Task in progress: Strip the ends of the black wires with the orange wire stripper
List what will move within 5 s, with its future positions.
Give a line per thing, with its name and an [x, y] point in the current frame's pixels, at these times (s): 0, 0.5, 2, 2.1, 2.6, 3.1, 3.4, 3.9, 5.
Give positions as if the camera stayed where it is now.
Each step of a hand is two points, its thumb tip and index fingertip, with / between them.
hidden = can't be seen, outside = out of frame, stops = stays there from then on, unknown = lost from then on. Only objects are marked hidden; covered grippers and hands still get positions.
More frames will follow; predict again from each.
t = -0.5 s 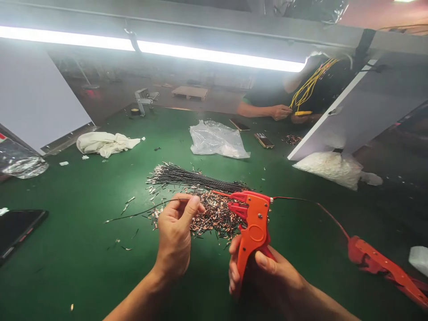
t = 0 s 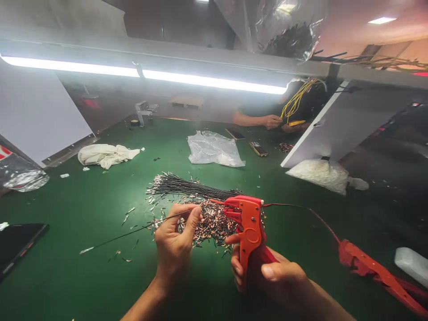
orange wire stripper: [251, 234] [254, 220] outside outside [267, 319] [270, 291] [271, 276] [253, 231] [254, 239]
single black wire: [139, 229] [126, 249] outside outside outside [165, 291] [143, 216] [193, 202] [160, 274]
left hand: [198, 213]/[199, 212] [197, 227]/[194, 239] outside outside outside outside [193, 230]/[192, 233] [213, 208]/[212, 213] [210, 240]/[213, 253]
right hand: [264, 273]/[230, 244] [256, 244]/[236, 228] outside outside unknown

